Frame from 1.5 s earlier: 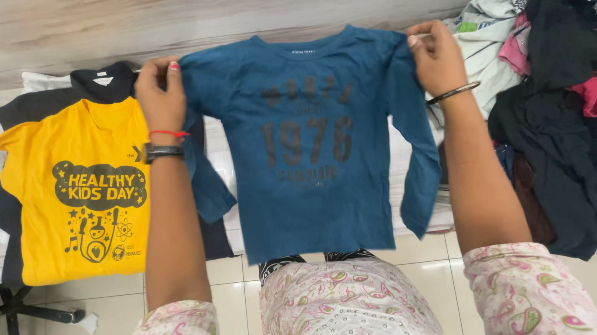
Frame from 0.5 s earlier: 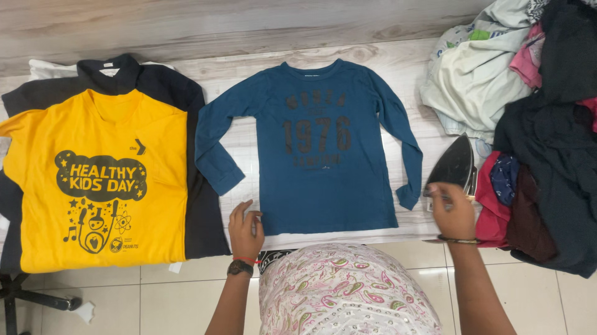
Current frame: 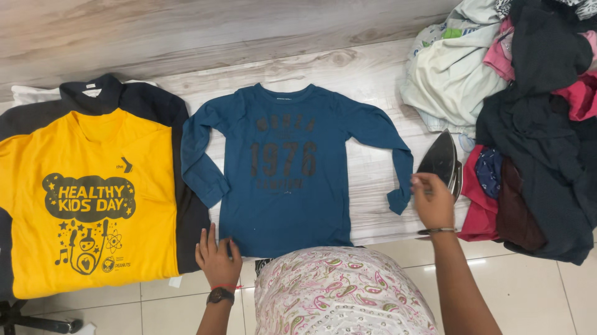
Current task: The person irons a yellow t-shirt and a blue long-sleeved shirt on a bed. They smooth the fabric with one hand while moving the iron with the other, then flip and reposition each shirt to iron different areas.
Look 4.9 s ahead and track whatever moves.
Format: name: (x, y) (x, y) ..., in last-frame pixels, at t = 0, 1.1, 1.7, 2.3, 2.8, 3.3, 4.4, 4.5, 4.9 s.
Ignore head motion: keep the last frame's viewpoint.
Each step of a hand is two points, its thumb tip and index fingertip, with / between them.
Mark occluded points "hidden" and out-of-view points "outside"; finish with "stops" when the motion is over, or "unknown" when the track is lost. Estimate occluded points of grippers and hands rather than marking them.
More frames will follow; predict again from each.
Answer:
blue long-sleeved shirt: (286, 170) (259, 185) (244, 188) (246, 186) (221, 182) (224, 188) (238, 178) (243, 179) (253, 178)
clothes iron: (439, 167) (439, 167) (439, 167) (439, 167) (439, 167) (439, 167) (355, 177) (329, 174) (278, 148)
left hand: (235, 241)/(231, 230) (301, 152)/(291, 128) (257, 163)/(235, 143) (262, 169)/(234, 145) (256, 174)/(242, 154) (247, 179)/(230, 163) (265, 152)/(262, 131) (272, 150)/(270, 128) (280, 175)/(253, 125)
right hand: (417, 179)/(418, 176) (392, 136)/(396, 128) (376, 117)/(389, 103) (370, 134)/(378, 120) (449, 175)/(459, 174) (447, 175)/(453, 175) (373, 170)/(374, 173) (345, 163)/(351, 170) (281, 144)/(299, 142)

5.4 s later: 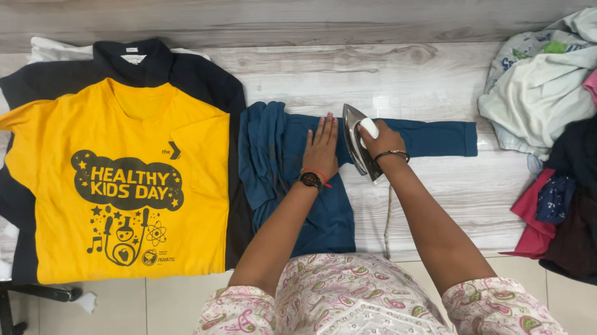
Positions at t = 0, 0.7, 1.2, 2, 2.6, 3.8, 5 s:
blue long-sleeved shirt: (298, 172) (296, 175) (295, 176) (298, 171) (297, 175) (295, 176) (438, 183)
clothes iron: (362, 140) (419, 153) (455, 162) (371, 157) (394, 153) (448, 160) (501, 250)
left hand: (331, 156)/(325, 121) (346, 167)/(333, 125) (345, 169)/(332, 125) (346, 169)/(327, 121) (346, 171)/(325, 122) (346, 170)/(325, 123) (449, 170)/(450, 150)
right hand: (359, 129)/(374, 131) (417, 142)/(431, 149) (459, 146)/(472, 157) (362, 150)/(375, 143) (387, 142)/(400, 145) (451, 144)/(463, 156) (522, 251)/(514, 260)

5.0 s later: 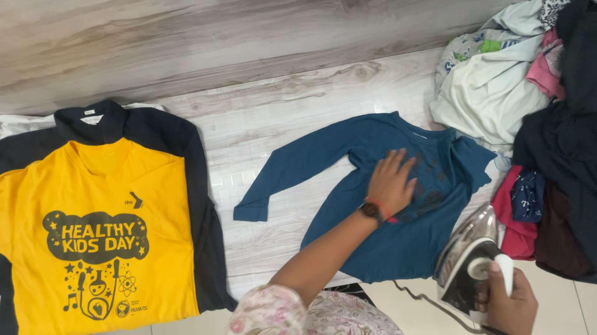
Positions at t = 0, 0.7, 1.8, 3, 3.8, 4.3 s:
blue long-sleeved shirt: (406, 197) (404, 199) (388, 203) (384, 197) (398, 194) (392, 195)
clothes iron: (472, 265) (401, 222) (383, 213) (268, 189) (314, 179) (331, 188)
left hand: (415, 184)/(413, 163) (245, 208)/(231, 199) (197, 198)/(186, 190) (216, 199)/(203, 180) (254, 184)/(225, 166) (246, 182)/(218, 164)
right hand: (494, 264)/(489, 272) (410, 208)/(409, 219) (391, 198)/(393, 210) (256, 186)/(272, 173) (306, 170)/(322, 169) (323, 174)/(338, 176)

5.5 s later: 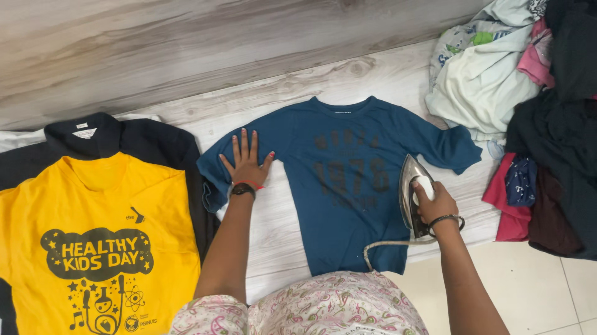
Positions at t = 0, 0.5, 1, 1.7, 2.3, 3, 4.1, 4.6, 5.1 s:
blue long-sleeved shirt: (353, 184) (341, 157) (330, 164) (340, 166) (338, 179) (341, 179) (329, 175) (326, 164) (320, 172)
clothes iron: (418, 196) (402, 154) (445, 236) (431, 215) (312, 159) (338, 169) (315, 240) (352, 207) (361, 188)
left hand: (275, 154)/(256, 131) (292, 146)/(273, 125) (313, 224)/(310, 198) (335, 191)/(330, 175) (278, 154)/(280, 134) (285, 151)/(270, 129) (296, 140)/(291, 116) (290, 138)/(290, 121) (346, 212)/(334, 172)
right hand: (415, 181)/(426, 190) (393, 142)/(408, 146) (443, 225)/(452, 234) (433, 206)/(435, 210) (304, 149)/(316, 145) (334, 160)/(349, 160) (310, 255)/(313, 241) (349, 213)/(352, 206) (355, 173)/(363, 182)

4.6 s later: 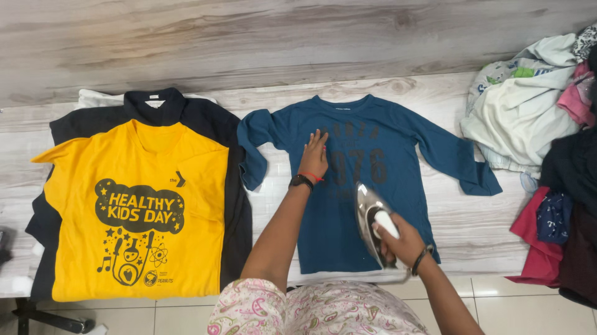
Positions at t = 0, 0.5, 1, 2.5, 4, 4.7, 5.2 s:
blue long-sleeved shirt: (356, 181) (350, 187) (356, 184) (357, 183) (345, 192) (343, 195) (347, 198)
clothes iron: (378, 224) (389, 209) (406, 217) (369, 238) (357, 172) (381, 170) (402, 181)
left hand: (326, 151)/(329, 136) (369, 230)/(363, 189) (372, 234)/(377, 182) (339, 267)/(317, 223) (348, 218)/(326, 159) (345, 221)/(325, 161) (343, 222)/(325, 161)
right hand: (374, 229)/(377, 224) (385, 193)/(391, 204) (403, 200)/(410, 211) (358, 246)/(368, 232) (352, 159)/(362, 153) (377, 157)/(390, 160) (401, 167)/(412, 170)

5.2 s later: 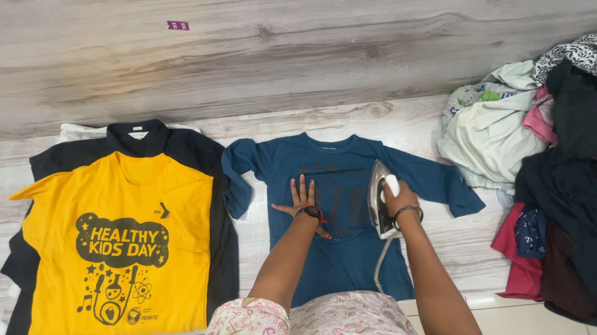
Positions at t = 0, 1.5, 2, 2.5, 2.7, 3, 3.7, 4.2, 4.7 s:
clothes iron: (385, 197) (347, 203) (379, 231) (367, 234) (328, 258) (323, 281) (315, 284) (369, 231) (388, 241)
left hand: (331, 240)/(311, 181) (327, 236)/(284, 191) (328, 230)/(284, 187) (298, 213)/(304, 198) (288, 212)/(294, 199) (293, 211)/(295, 193) (296, 207)/(298, 186) (336, 200)/(342, 183) (354, 239)/(365, 195)
right hand: (383, 184)/(394, 187) (339, 194)/(352, 189) (374, 216)/(388, 214) (361, 231)/(375, 218) (318, 261)/(325, 247) (316, 292)/(318, 274) (308, 293)/(312, 281) (364, 214)/(370, 223) (383, 223)/(393, 233)

